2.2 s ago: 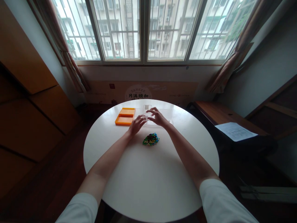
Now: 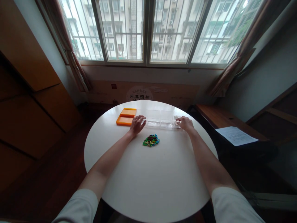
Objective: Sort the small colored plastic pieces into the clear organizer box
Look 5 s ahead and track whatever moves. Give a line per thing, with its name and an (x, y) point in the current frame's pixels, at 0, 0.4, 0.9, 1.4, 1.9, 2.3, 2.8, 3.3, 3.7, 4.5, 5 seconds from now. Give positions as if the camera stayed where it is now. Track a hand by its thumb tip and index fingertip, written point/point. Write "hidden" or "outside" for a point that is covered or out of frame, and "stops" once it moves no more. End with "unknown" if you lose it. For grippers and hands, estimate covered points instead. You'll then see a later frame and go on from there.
pile of small colored plastic pieces: (151, 141) (151, 141) (148, 139) (145, 133) (148, 135) stops
left hand: (145, 121)/(146, 119) (141, 116)/(143, 116) (144, 122)/(146, 122) (140, 129)/(142, 129) (136, 127)/(136, 119) (138, 129)/(138, 122) (140, 129)/(140, 122) (140, 126)/(138, 118) (138, 125)/(138, 119) stops
right hand: (178, 122)/(176, 120) (155, 132)/(154, 124) (143, 142)/(146, 131) (142, 134)/(141, 130) (163, 123)/(167, 116) (165, 127)/(169, 120) unknown

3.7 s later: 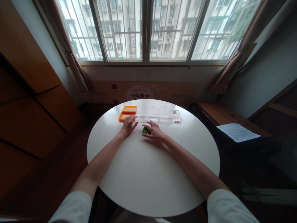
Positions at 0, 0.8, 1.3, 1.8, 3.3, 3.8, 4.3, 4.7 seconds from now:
right hand: (144, 134)/(144, 125) (149, 119)/(150, 113) (151, 121)/(153, 117) (153, 122)/(154, 119) (153, 123)/(154, 120) stops

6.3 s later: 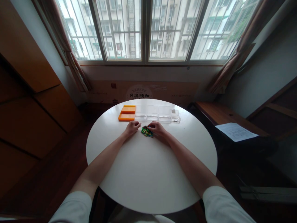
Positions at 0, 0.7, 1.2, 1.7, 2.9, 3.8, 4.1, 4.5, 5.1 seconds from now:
small thin dark plastic piece: (148, 126) (151, 120) (151, 119) (147, 123) stops
left hand: (141, 124)/(139, 128) (150, 135)/(152, 126) (147, 129)/(149, 123) (146, 124)/(145, 123) stops
right hand: (147, 128)/(147, 128) (153, 121)/(153, 121) (153, 120)/(152, 121) (150, 123)/(149, 124) (149, 125)/(148, 124) stops

